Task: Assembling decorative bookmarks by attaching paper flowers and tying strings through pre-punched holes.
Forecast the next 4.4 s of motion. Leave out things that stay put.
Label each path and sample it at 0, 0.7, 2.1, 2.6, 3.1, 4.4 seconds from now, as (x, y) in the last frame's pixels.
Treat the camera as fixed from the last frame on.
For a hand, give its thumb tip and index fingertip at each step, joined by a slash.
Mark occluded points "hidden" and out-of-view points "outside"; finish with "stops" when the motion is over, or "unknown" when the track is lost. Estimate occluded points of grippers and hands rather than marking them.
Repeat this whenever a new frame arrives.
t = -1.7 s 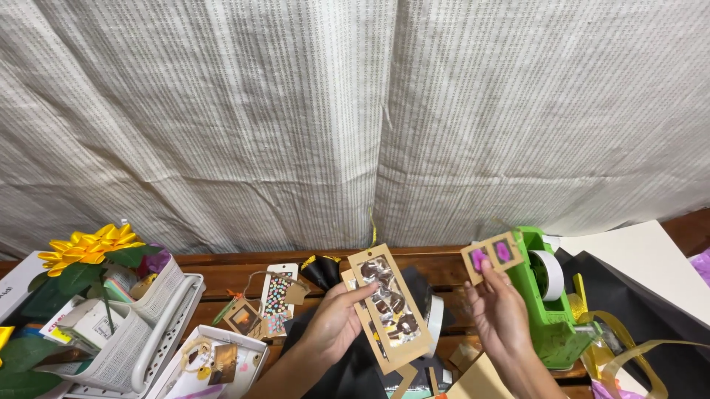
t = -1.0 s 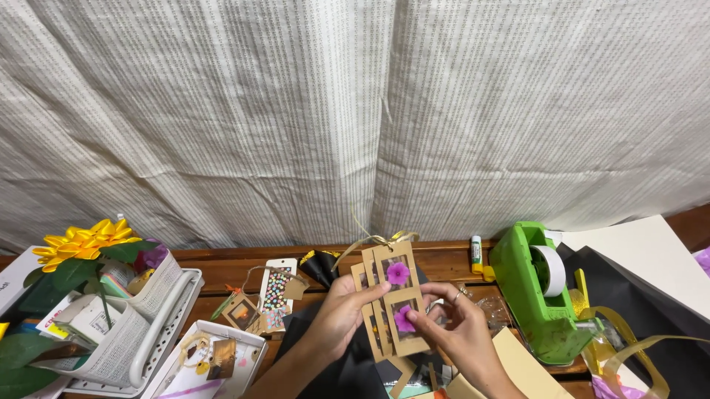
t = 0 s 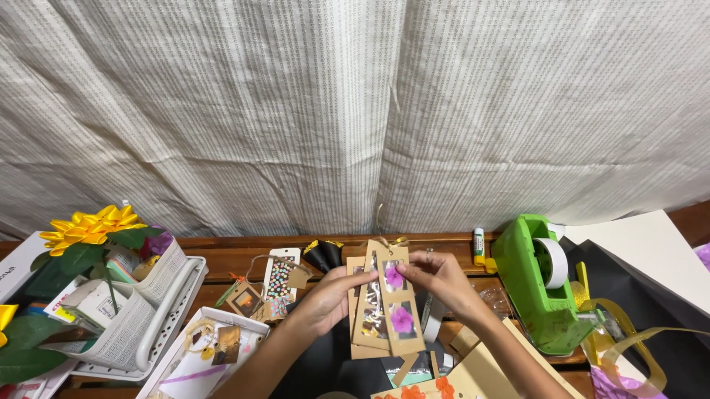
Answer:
stack of kraft window bookmarks: (372, 304) (375, 289) (321, 303) (347, 292) stops
purple flower bookmark: (398, 299) (399, 286) (342, 318) (363, 305) stops
orange flower bookmark: (419, 391) (419, 391) (419, 391) (419, 391) (431, 345) (444, 295)
left hand: (378, 275)/(389, 270) (391, 273)/(390, 261) (349, 310)/(346, 273) (414, 388)/(408, 384) (417, 366)/(447, 346) (428, 309)/(433, 309)
right hand: (397, 270)/(391, 273) (400, 253)/(393, 251) unknown

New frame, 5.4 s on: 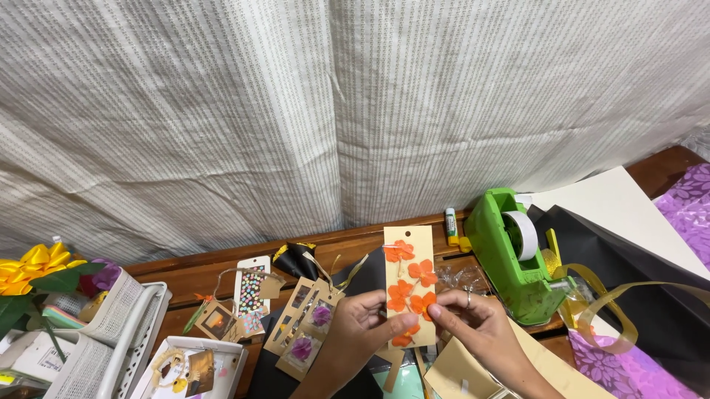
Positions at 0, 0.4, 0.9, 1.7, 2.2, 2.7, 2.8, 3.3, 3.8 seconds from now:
orange flower bookmark: (410, 286) (401, 293) (316, 262) (296, 263) (306, 293) (348, 319) (344, 310) (356, 335) (363, 334)
left hand: (415, 316)/(416, 311) (395, 298)/(399, 290) (305, 247)/(305, 236) (282, 239)/(281, 233) (295, 255)/(296, 260) (345, 273)/(343, 275) (332, 264)/(331, 264) (357, 298)/(353, 300) (363, 306)/(359, 310)
right hand: (431, 310)/(426, 317) (424, 315)/(418, 320) (443, 288)/(429, 274) (472, 271)/(456, 264) (479, 269)/(463, 260) (479, 268)/(464, 258) (486, 268)/(470, 258) (686, 245)/(677, 231) (590, 355)/(594, 339)

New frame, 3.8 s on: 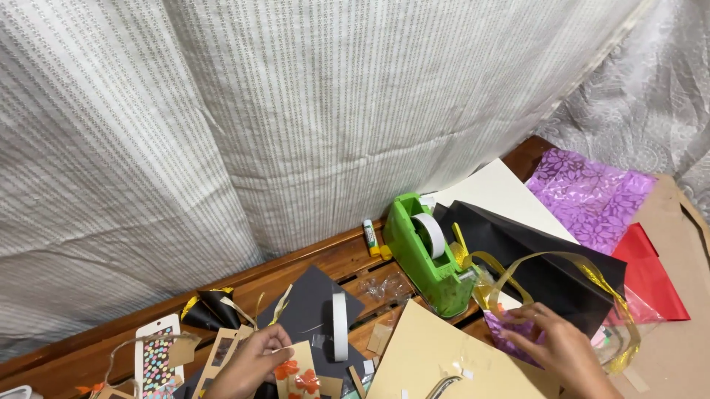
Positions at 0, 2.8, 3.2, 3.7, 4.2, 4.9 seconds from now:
orange flower bookmark: (297, 377) outside outside outside outside outside
left hand: (293, 345)/(289, 351) (301, 359)/(305, 360) (319, 380)/(327, 368) (326, 377)/(327, 377) (329, 381)/(326, 383) (341, 380)/(342, 383)

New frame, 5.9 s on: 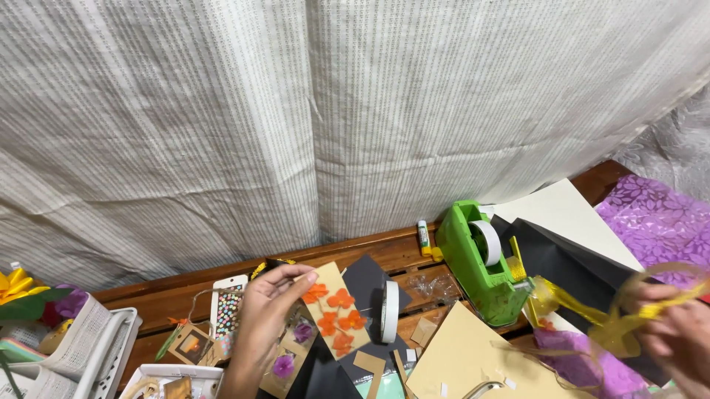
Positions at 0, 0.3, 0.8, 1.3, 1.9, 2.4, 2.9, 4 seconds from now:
orange flower bookmark: (335, 310) (371, 354) (372, 361) (363, 349) (372, 373) (367, 368) (381, 364) (290, 326)
tan raffia string: (549, 355) (549, 355) (549, 355) (549, 355) (543, 353) (495, 297) (414, 301) (390, 269)
gold glitter ribbon: (627, 319) (461, 276) (430, 279) (525, 307) (611, 332) stops
left hand: (314, 278)/(316, 268) (365, 313)/(371, 303) (368, 312)/(373, 307) (362, 307)/(364, 300) (376, 330)/(377, 336) (375, 321)/(379, 323) (377, 324)/(383, 313) (272, 272)/(270, 262)
right hand: (669, 309)/(644, 295) (440, 290)/(430, 287) (443, 267)/(436, 263) unknown

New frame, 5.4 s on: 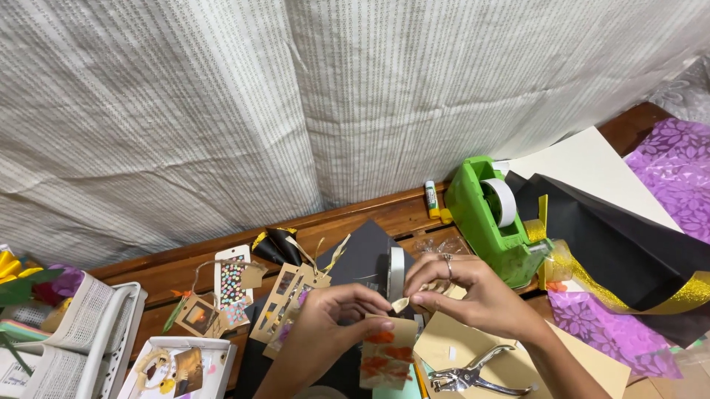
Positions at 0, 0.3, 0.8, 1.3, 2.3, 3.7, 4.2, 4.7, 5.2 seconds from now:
orange flower bookmark: (388, 352) (390, 345) (396, 355) (405, 330) (415, 271) (399, 288) (399, 313) (397, 321) (390, 343)
left hand: (395, 323)/(393, 313) (394, 323)/(389, 317) (392, 327)/(394, 311) (379, 305)/(386, 303) (390, 325)/(396, 312) (390, 312)/(379, 289) (383, 303)/(391, 289) (379, 303)/(378, 305) (397, 319)/(391, 308)
right hand: (412, 302)/(406, 302) (411, 312)/(398, 303) (405, 315)/(399, 313) (404, 307)/(392, 303) (403, 322)/(393, 315) (401, 305)/(392, 296) (396, 305)/(393, 282) (388, 313)/(372, 283) (388, 319)/(379, 323)

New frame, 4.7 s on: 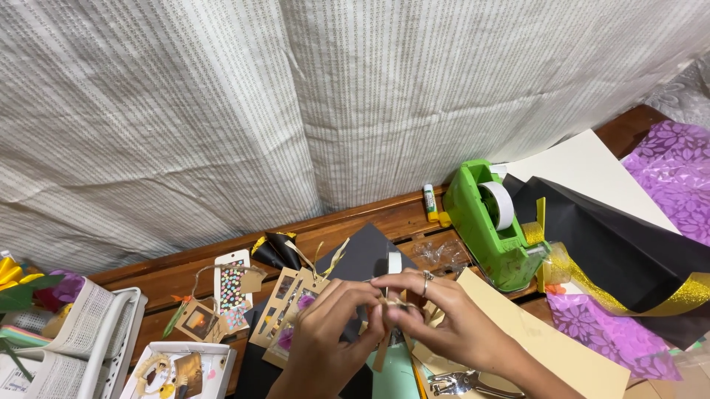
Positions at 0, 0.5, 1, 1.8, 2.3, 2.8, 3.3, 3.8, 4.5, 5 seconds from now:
orange flower bookmark: (396, 324) (389, 345) (380, 348) (351, 369) (354, 369) (354, 369) (353, 370) (356, 370) (357, 369) (360, 364)
tan raffia string: (393, 304) (400, 318) (398, 276) (434, 283) (435, 286) (411, 299) (427, 295) (426, 302) (422, 287) (420, 285)
left hand: (378, 306)/(377, 308) (395, 322)/(390, 311) (396, 317)/(393, 293) (386, 343)/(395, 321) (383, 348)/(402, 314) (380, 349)/(401, 311) (380, 352)/(401, 314) (387, 353)/(410, 319) (390, 351)/(399, 322) (387, 339)/(393, 304)
right hand: (387, 316)/(371, 286) (387, 322)/(378, 326) (392, 295)/(388, 302) (464, 258)/(461, 262) (465, 234)/(458, 238) (424, 287)/(396, 273) (444, 288)/(439, 282) (426, 296)/(422, 286) (443, 255)/(446, 259) (452, 244)/(451, 239)

